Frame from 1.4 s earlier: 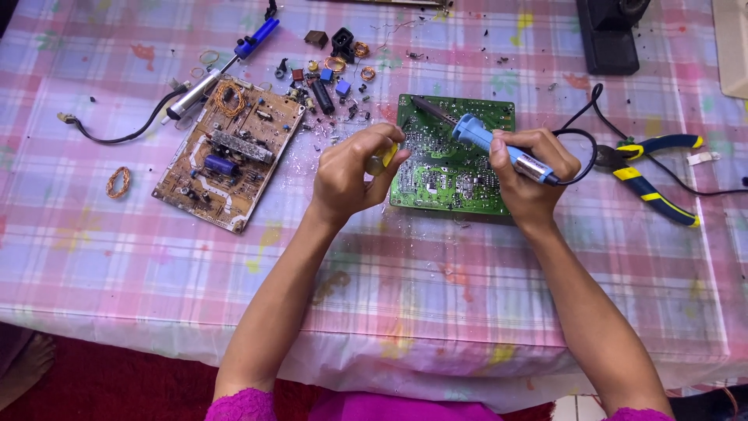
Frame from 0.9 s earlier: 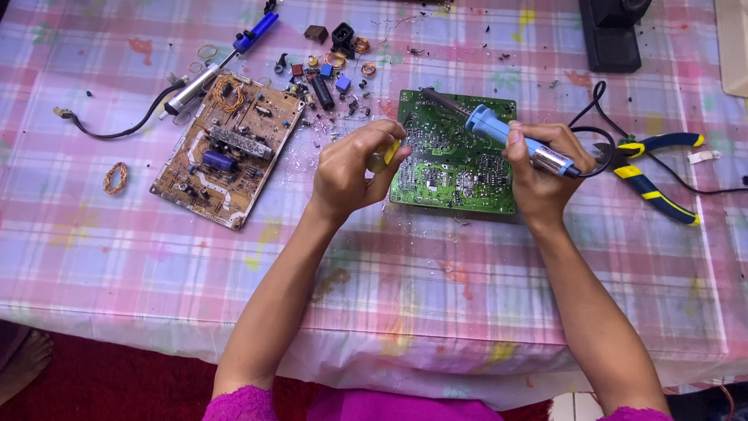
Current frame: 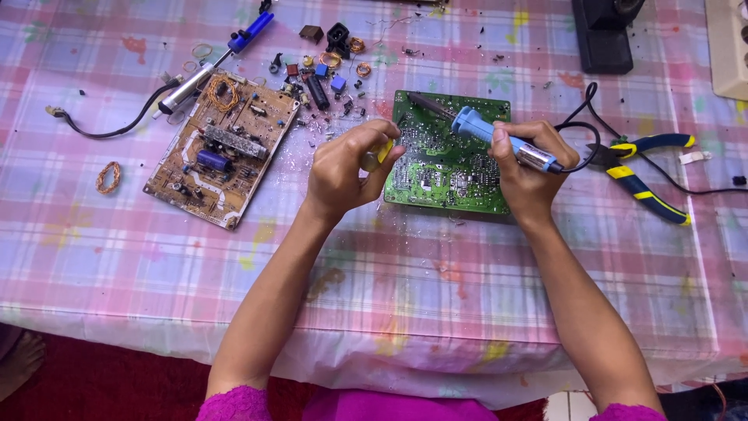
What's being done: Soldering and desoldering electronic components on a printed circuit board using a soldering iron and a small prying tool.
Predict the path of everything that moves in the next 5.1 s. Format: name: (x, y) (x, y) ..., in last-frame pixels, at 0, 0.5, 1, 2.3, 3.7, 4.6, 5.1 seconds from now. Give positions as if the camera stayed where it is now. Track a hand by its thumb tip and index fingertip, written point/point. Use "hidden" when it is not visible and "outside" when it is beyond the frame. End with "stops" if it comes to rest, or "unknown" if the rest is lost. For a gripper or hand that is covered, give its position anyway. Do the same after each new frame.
blue soldering iron: (483, 130) (482, 136) (483, 137) (507, 134) (507, 134) (505, 129) (515, 123)
yellow-handled screwdriver: (385, 150) (384, 151) (385, 151) (360, 113) (369, 118) (367, 119) (364, 114)
left hand: (400, 147)/(387, 143) (401, 147)/(387, 142) (402, 147)/(389, 142) (371, 114)/(350, 109) (381, 118)/(363, 114) stops
right hand: (500, 125)/(499, 128) (497, 130)/(498, 137) (498, 134)/(498, 141) (527, 127)/(525, 134) (529, 127)/(524, 135) (526, 122)/(522, 129) (537, 111)/(531, 122)

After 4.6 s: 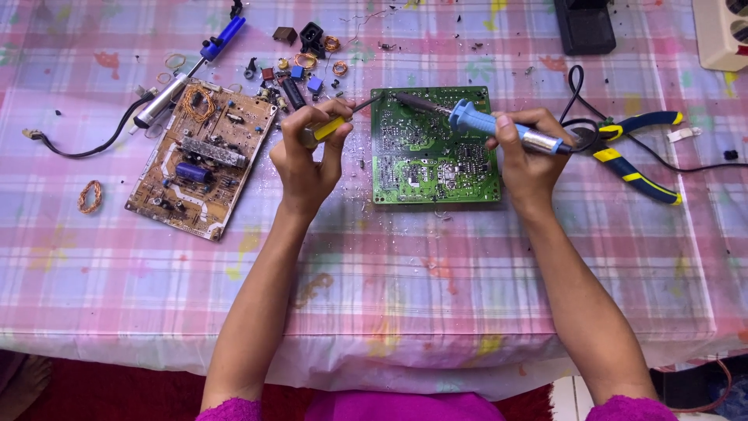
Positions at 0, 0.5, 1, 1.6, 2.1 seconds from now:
blue soldering iron: (480, 122) (492, 114) stops
yellow-handled screwdriver: (334, 123) (332, 118) (324, 114) (309, 101) (307, 99)
left hand: (348, 121)/(328, 120) (345, 118)/(325, 118) (335, 112)/(312, 109) (303, 95)/(281, 96) (300, 94)/(279, 96)
right hand: (501, 113)/(499, 120) (513, 101)/(508, 112) stops

